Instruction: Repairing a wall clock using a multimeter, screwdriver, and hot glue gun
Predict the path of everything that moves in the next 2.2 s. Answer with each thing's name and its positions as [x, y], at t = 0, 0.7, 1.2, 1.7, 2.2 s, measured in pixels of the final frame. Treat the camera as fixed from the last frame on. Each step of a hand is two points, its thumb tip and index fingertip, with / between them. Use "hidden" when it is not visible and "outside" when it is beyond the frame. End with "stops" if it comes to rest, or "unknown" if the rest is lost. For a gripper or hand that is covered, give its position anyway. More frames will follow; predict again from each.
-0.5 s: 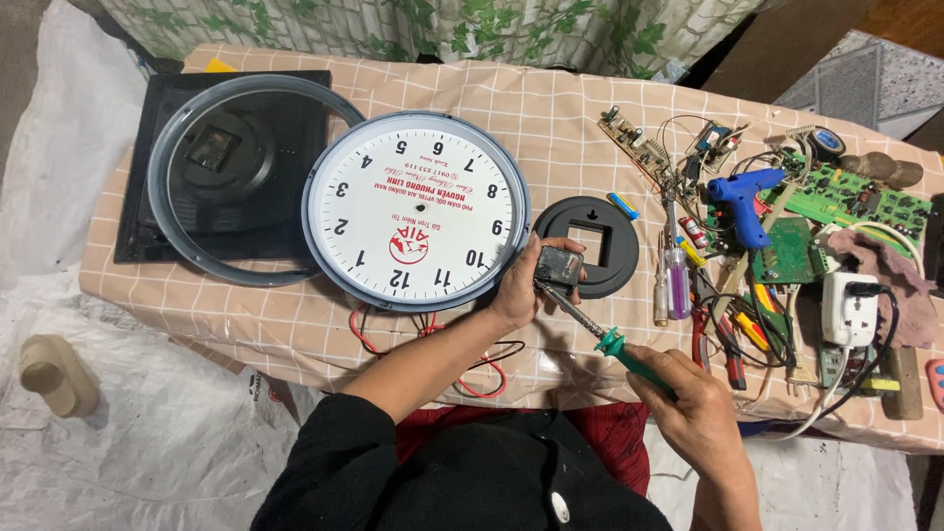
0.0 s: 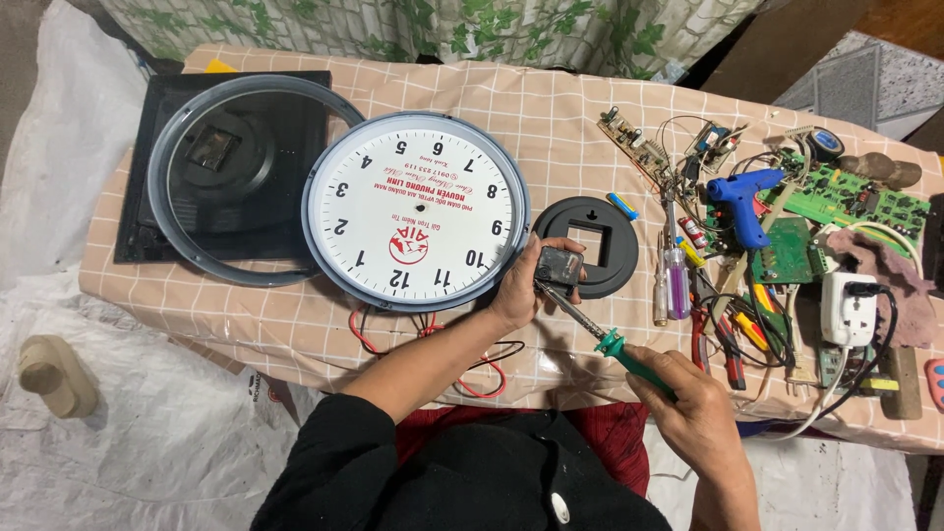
green-handled soldering iron: [612, 344] [804, 266] [806, 221] [791, 225] [790, 222]
right hand: [631, 382]/[626, 350] [792, 311]/[812, 278] [800, 254]/[813, 227] [767, 257]/[794, 230] [752, 235]/[770, 227]

